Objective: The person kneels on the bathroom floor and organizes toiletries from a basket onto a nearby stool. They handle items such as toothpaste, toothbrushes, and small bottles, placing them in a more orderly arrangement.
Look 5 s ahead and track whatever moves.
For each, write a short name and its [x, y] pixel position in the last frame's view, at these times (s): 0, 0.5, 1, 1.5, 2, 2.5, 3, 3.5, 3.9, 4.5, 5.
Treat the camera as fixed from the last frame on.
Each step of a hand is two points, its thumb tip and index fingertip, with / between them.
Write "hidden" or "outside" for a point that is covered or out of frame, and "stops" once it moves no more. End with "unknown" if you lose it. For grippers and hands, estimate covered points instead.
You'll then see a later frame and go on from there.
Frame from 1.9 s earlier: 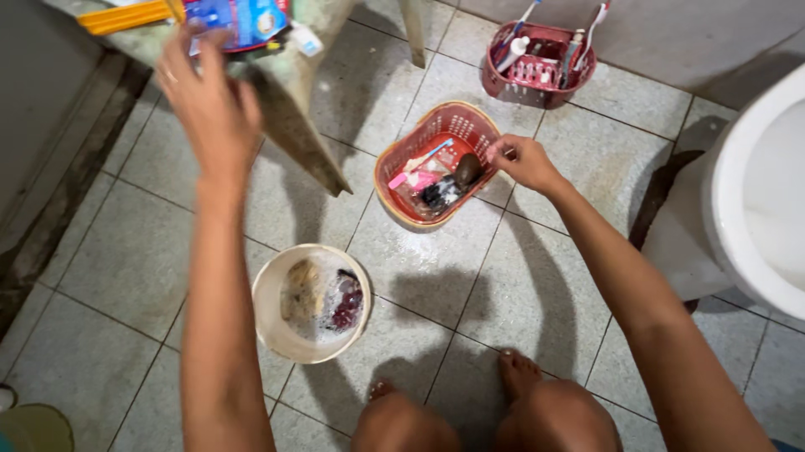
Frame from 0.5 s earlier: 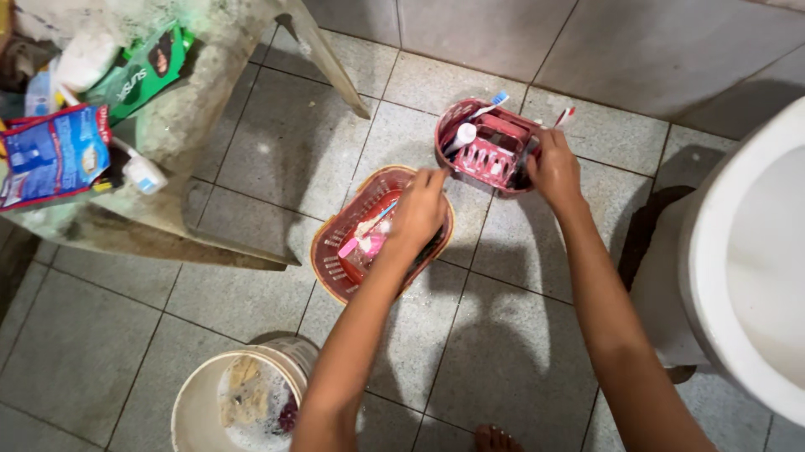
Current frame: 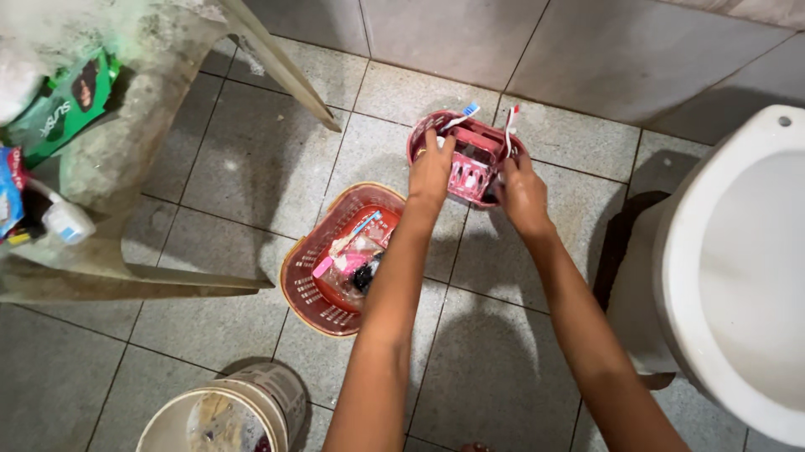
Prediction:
white toothpaste tube: [439, 142] hidden hidden hidden outside outside outside stops
red toothpaste tube: [501, 176] [519, 181] [417, 263] [162, 203] [75, 161] [5, 126] [28, 130] stops
red and white toothbrush: [509, 133] [509, 133] [509, 133] [509, 133] [509, 133] [509, 133] [509, 133] [492, 144] [493, 135] [452, 119] [439, 125]
blue and white toothbrush: [454, 122] [454, 122] [454, 122] [454, 122] [454, 122] [454, 122] [454, 122] [454, 122] [454, 122] [454, 122] [430, 126]
left hand: [439, 159]/[448, 135] [438, 157]/[443, 144] [389, 244]/[391, 220] [90, 202]/[54, 179] outside [57, 182]/[36, 163] [229, 241]/[219, 208] [386, 253]/[387, 232] [375, 252]/[374, 236] [364, 251]/[363, 235] [322, 264]/[317, 245]
right hand: [500, 184]/[503, 164] [521, 181]/[541, 167] [424, 241]/[432, 223] [137, 205]/[115, 155] outside [94, 145]/[3, 113] [305, 178]/[288, 150] [499, 157]/[502, 149] [493, 145]/[497, 138] [445, 94]/[452, 95] [432, 99]/[435, 94]

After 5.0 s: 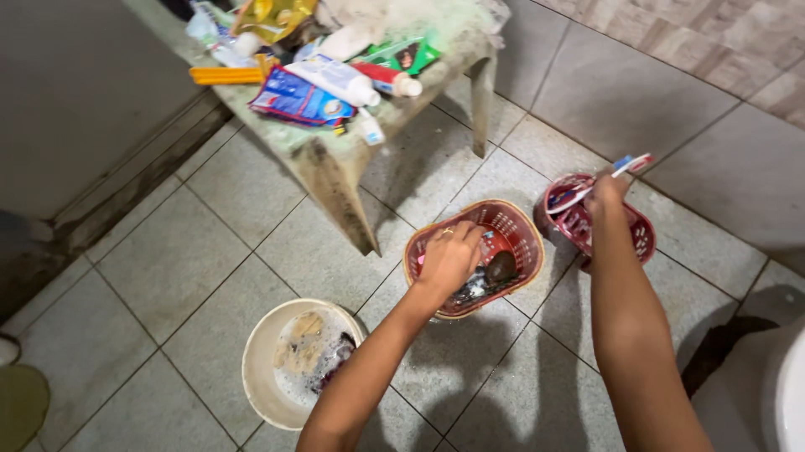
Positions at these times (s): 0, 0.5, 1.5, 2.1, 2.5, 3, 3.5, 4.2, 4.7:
red and white toothbrush: [601, 183] outside hidden hidden hidden hidden hidden hidden hidden
blue and white toothbrush: [601, 180] outside [365, 38] hidden hidden hidden hidden hidden hidden
single Colgate sachet: hidden hidden hidden [554, 199] [556, 199] [525, 229] [478, 197] [306, 39] [336, 56]
bunch of Colgate sachets: [299, 100] [299, 100] [299, 100] [299, 100] [299, 100] [299, 100] [299, 100] [299, 100] [498, 280]
left hand: [478, 247]/[482, 230] [463, 233]/[466, 215] [416, 236]/[421, 220] [492, 273]/[493, 255] [493, 270]/[495, 254] [508, 247]/[502, 229] [415, 208]/[411, 179] [278, 131]/[267, 104] [280, 71]/[284, 59]
right hand: [602, 161]/[605, 158] outside [469, 19]/[461, 20] [576, 242]/[579, 230] [560, 203]/[570, 190] [552, 220]/[574, 205] [517, 188]/[514, 171] [320, 42]/[338, 28] [385, 106]/[385, 72]

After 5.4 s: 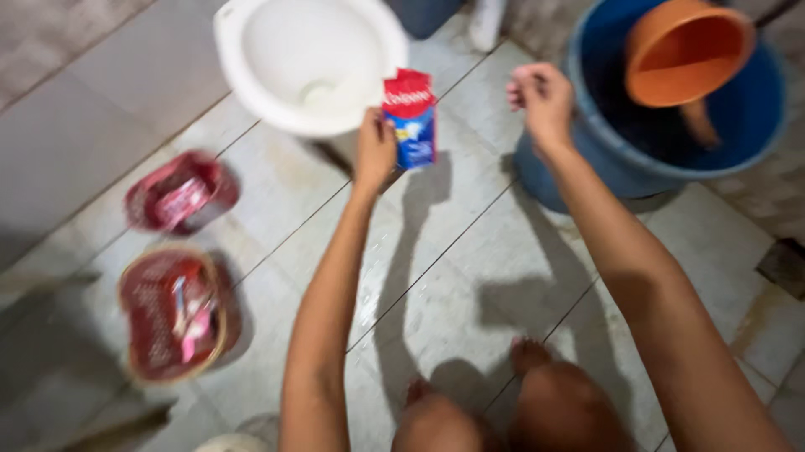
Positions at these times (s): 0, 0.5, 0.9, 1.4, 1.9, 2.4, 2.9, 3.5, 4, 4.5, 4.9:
bunch of Colgate sachets: [410, 119] [518, 91] [517, 86] [494, 83] [478, 83] [492, 86] [507, 89] [497, 87] [515, 90] [502, 88] [518, 79]
left hand: [384, 118]/[383, 112] [508, 69]/[522, 78] [503, 69]/[531, 66] [476, 74]/[504, 59] [467, 81]/[491, 71] [473, 63]/[497, 70] [514, 79]/[512, 78] [492, 88]/[485, 82] [517, 84]/[502, 77] [468, 81]/[482, 78] [508, 91]/[497, 79]
right hand: [517, 73]/[513, 79] [603, 53]/[583, 72] [621, 69]/[616, 82] [491, 99]/[487, 61] [482, 121]/[481, 77] [628, 70]/[629, 74] [533, 81]/[527, 52] [561, 106]/[556, 82] [583, 69]/[575, 65] [523, 82]/[537, 47] [533, 81]/[542, 44]

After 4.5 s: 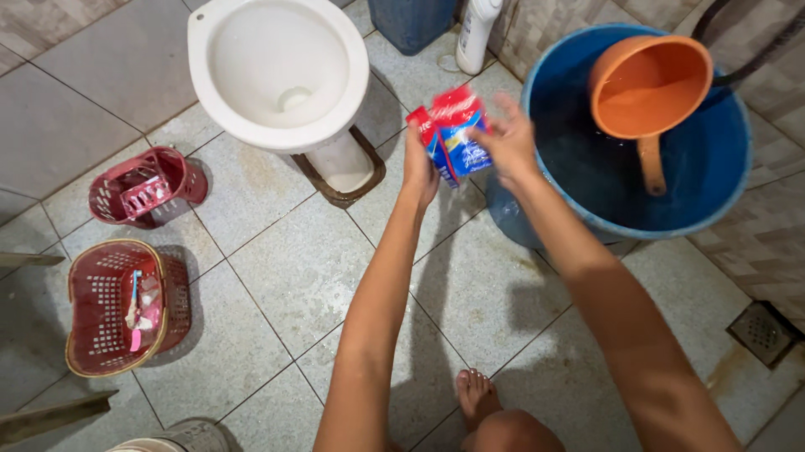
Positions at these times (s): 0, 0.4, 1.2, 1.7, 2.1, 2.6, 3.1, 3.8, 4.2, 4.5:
bunch of Colgate sachets: [454, 133] [466, 128] [465, 133] [451, 125] [465, 124] [476, 132] [442, 124] [438, 125] [447, 132] [416, 121]
left hand: [419, 123]/[436, 121] [455, 139]/[450, 124] [468, 135]/[471, 122] [447, 122]/[427, 111] [453, 106]/[474, 102] [448, 115]/[489, 112] [423, 125]/[456, 119] [415, 110]/[448, 101] [446, 125]/[445, 112] [411, 122]/[426, 112]
right hand: [470, 132]/[491, 96] [475, 134]/[490, 96] [472, 131]/[455, 116] [461, 120]/[457, 109] [548, 132]/[539, 126] [510, 135]/[483, 124] [444, 156]/[449, 113] [526, 143]/[524, 136] [566, 120]/[544, 133] [433, 163]/[426, 128]

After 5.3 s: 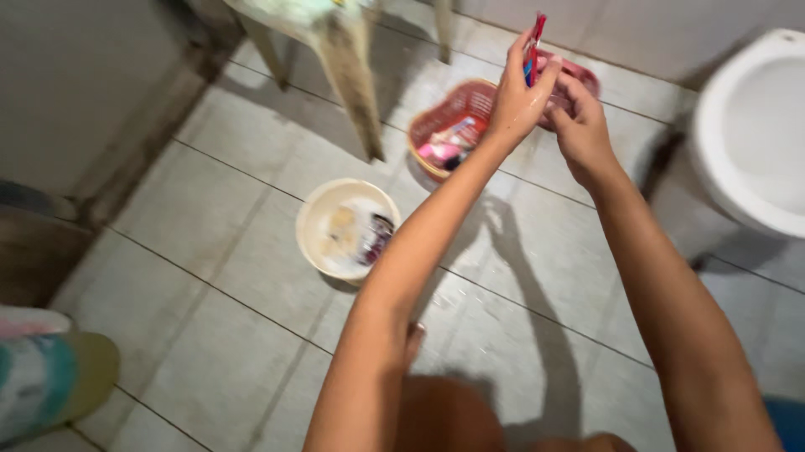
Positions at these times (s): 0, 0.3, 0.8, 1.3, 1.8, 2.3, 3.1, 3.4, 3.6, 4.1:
bunch of Colgate sachets: [533, 53] outside outside outside outside outside outside outside outside hidden
dark brown oval stone: hidden [474, 131] [474, 131] [474, 131] [482, 146] [504, 149] [545, 153] [529, 189] [529, 174] [529, 174]
small blue toothbrush with cream handle: [454, 121] [454, 121] [454, 121] [454, 121] [454, 121] [461, 137] [470, 147] [470, 133] [465, 132] [455, 148]
left hand: [557, 61]/[532, 30] outside outside [445, 99]/[453, 78] [426, 145]/[429, 138] [457, 159]/[452, 142] [467, 147]/[470, 147] [480, 139]/[479, 137] [478, 127]/[480, 132] [466, 143]/[473, 146]
right hand: [547, 107]/[546, 74] [443, 35]/[442, 4] [428, 8]/outside [502, 78]/[508, 85] [485, 142]/[481, 138] [482, 161]/[484, 151] [542, 164]/[550, 155] [532, 192]/[539, 183] [533, 161]/[539, 149] [474, 145]/[477, 129]

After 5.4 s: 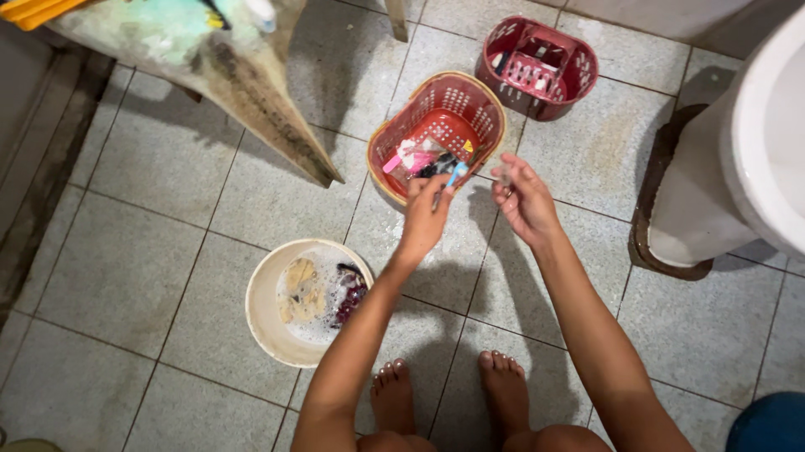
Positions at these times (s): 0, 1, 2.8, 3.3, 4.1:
small blue toothbrush with cream handle: [449, 183] [484, 180] hidden hidden hidden
small clear plastic cap: [502, 175] [473, 177] hidden hidden hidden
left hand: [451, 189]/[452, 178] [404, 178]/[407, 165] [704, 138]/[715, 131] outside outside
right hand: [514, 171]/[503, 158] [489, 172]/[475, 154] outside outside outside

